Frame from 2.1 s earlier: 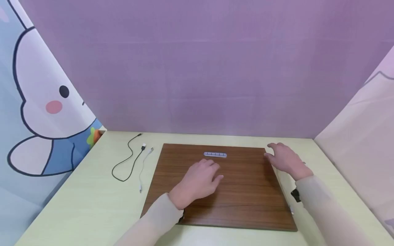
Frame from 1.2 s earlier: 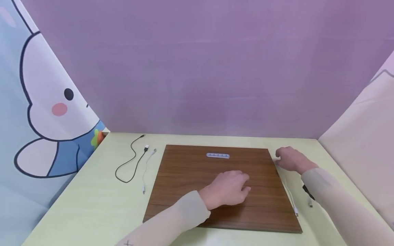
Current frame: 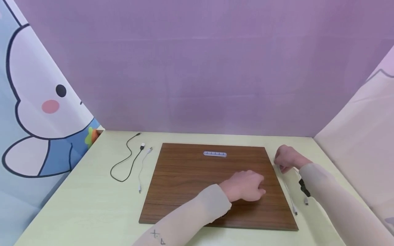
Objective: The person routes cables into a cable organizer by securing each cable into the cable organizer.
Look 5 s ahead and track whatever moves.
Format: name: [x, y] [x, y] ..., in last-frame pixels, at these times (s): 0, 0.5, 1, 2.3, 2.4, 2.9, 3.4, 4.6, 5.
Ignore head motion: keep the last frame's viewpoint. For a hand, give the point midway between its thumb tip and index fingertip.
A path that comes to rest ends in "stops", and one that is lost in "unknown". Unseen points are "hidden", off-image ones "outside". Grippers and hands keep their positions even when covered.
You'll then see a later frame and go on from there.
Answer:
short white USB cable: [286, 187] [284, 186] [285, 183] [267, 174] [266, 173] [254, 173] [240, 170] [218, 163] [216, 162]
left hand: [261, 192] [269, 188] [282, 189] [265, 189] [263, 190] [250, 190] [238, 186] [216, 179] [215, 179]
right hand: [276, 162] [274, 160] [273, 155] [262, 149] [261, 148] [250, 148] [238, 145] [216, 142] [213, 143]

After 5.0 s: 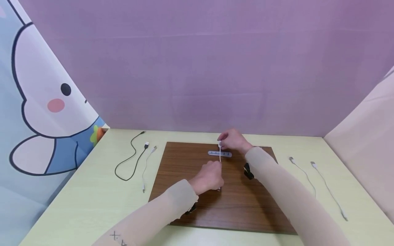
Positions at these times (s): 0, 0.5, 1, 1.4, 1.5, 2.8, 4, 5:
left hand: [219, 179] [219, 179] [219, 181] [219, 182] [219, 182] [221, 185] stops
right hand: [218, 143] [218, 145] [218, 146] [218, 146] [218, 146] [220, 147] [270, 145] [293, 159]

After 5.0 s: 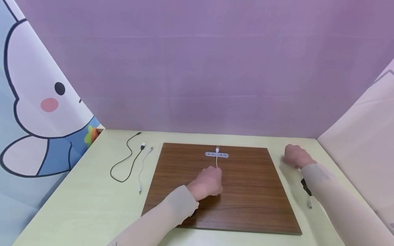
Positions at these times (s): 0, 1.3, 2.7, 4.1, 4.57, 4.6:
short white USB cable: [302, 178] [290, 179] [264, 169] [237, 161] [234, 160] [234, 160]
left hand: [217, 189] [216, 188] [230, 172] [236, 174] [232, 175] [231, 175]
right hand: [288, 160] [273, 150] [252, 140] [235, 134] [232, 131] [232, 131]

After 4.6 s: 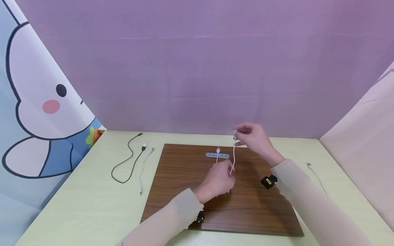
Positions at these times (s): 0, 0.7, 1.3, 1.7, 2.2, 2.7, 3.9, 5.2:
short white USB cable: [234, 161] [230, 161] [227, 163] [225, 163] [223, 165] stops
left hand: [232, 176] [227, 179] [226, 180] [225, 184] [224, 186] [225, 186] stops
right hand: [233, 132] [227, 133] [223, 137] [221, 140] [220, 145] [220, 146] [220, 148] [262, 157]

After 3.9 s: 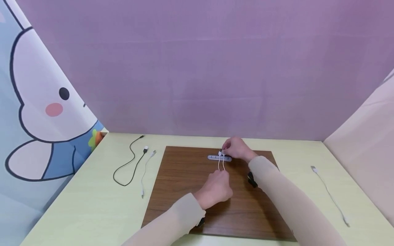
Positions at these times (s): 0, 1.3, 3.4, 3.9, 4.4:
short white USB cable: [329, 195] [329, 195] hidden [313, 187] [298, 181]
right hand: [222, 150] [264, 160] unknown

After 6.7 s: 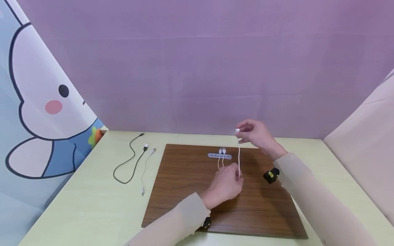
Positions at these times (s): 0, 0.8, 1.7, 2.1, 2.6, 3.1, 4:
short white USB cable: [239, 157] [235, 164] [231, 168] stops
left hand: [240, 179] [236, 181] [235, 192] [236, 191] [234, 191] [234, 191] [237, 189]
right hand: [235, 132] [229, 142] [225, 148] stops

